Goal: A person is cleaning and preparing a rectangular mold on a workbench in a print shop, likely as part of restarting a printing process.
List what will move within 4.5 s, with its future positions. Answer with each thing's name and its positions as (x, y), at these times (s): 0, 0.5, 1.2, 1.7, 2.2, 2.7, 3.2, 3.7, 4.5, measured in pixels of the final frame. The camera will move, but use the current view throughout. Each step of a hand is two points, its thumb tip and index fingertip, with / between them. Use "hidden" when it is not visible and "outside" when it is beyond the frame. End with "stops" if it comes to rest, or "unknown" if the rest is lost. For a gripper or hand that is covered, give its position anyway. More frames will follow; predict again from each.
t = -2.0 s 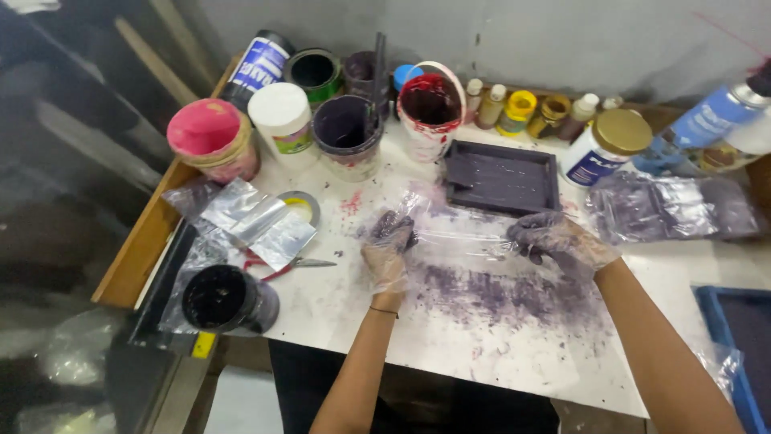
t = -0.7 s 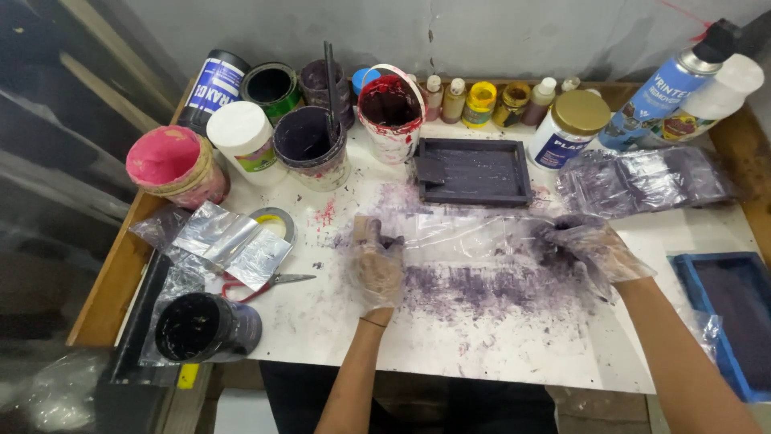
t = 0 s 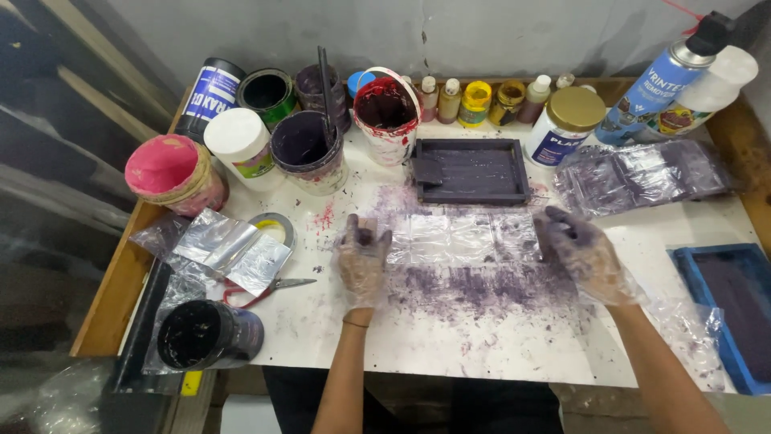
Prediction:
dark purple rectangular screen frame: (470, 171) (470, 171) (470, 171) (466, 168) (414, 221) (400, 230) (401, 232) (391, 234) (401, 229)
small purple-stained squeegee: (426, 169) (426, 169) (426, 169) (419, 168) (391, 184) (391, 190) (391, 192) (391, 192) (404, 198)
left hand: (388, 238)/(355, 221) (512, 272)/(509, 240) (398, 246)/(394, 224) (365, 228)/(367, 213) (349, 230)/(349, 217) (349, 232)/(347, 221) (354, 231)/(351, 219) (383, 250)/(369, 214) (399, 289)/(376, 219)
right hand: (543, 233)/(537, 219) (527, 251)/(487, 237) (538, 205)/(529, 183) (539, 188)/(510, 178) (431, 275)/(413, 262) (393, 301)/(397, 285) (391, 304)/(391, 282) (397, 284)/(392, 265) (407, 201)/(402, 193)

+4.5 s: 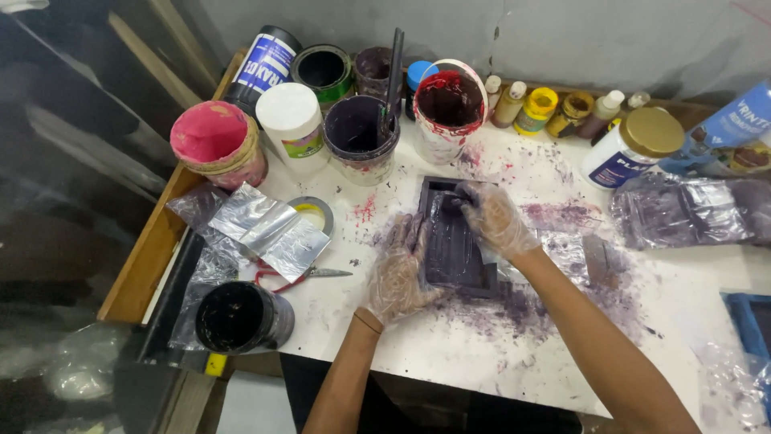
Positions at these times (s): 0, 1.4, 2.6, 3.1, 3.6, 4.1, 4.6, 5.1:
dark purple rectangular screen frame: (461, 237) (461, 238) (461, 243) (464, 243) (462, 245) (463, 241) (436, 233) (489, 242)
small purple-stained squeegee: (458, 203) (461, 205) (458, 281) (464, 193) (462, 192) (462, 192) (424, 177) (473, 188)
left hand: (445, 298)/(430, 221) (450, 299)/(431, 221) (446, 305)/(432, 225) (450, 278)/(435, 224) (425, 246)/(410, 209) (416, 235)/(408, 221) (392, 232)/(371, 223) (429, 239)/(417, 215)
right hand: (459, 206)/(455, 196) (475, 208)/(465, 189) (468, 279)/(460, 265) (462, 184)/(460, 177) (536, 245)/(528, 229) (547, 281)/(545, 246) (541, 283)/(541, 248) (552, 277)/(551, 241)

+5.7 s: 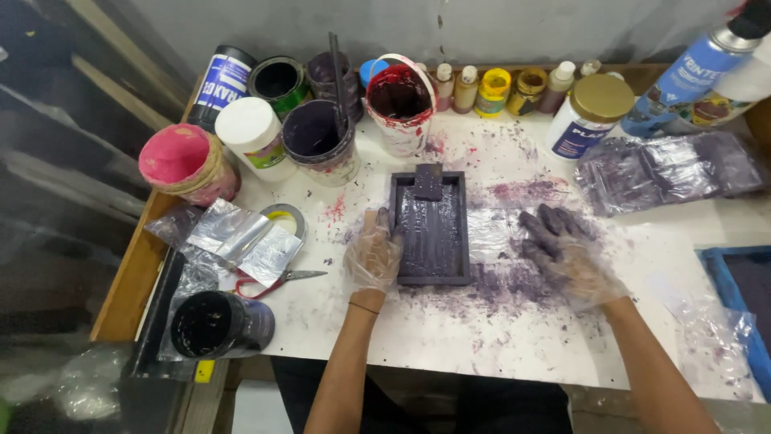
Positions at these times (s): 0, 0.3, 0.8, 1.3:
left hand: (398, 234)/(382, 215) (415, 232)/(383, 234) (413, 237)/(386, 210) (404, 237)/(388, 203)
right hand: (529, 241)/(528, 208) (565, 205)/(552, 196) (427, 186)/(425, 166) (434, 191)/(433, 201)

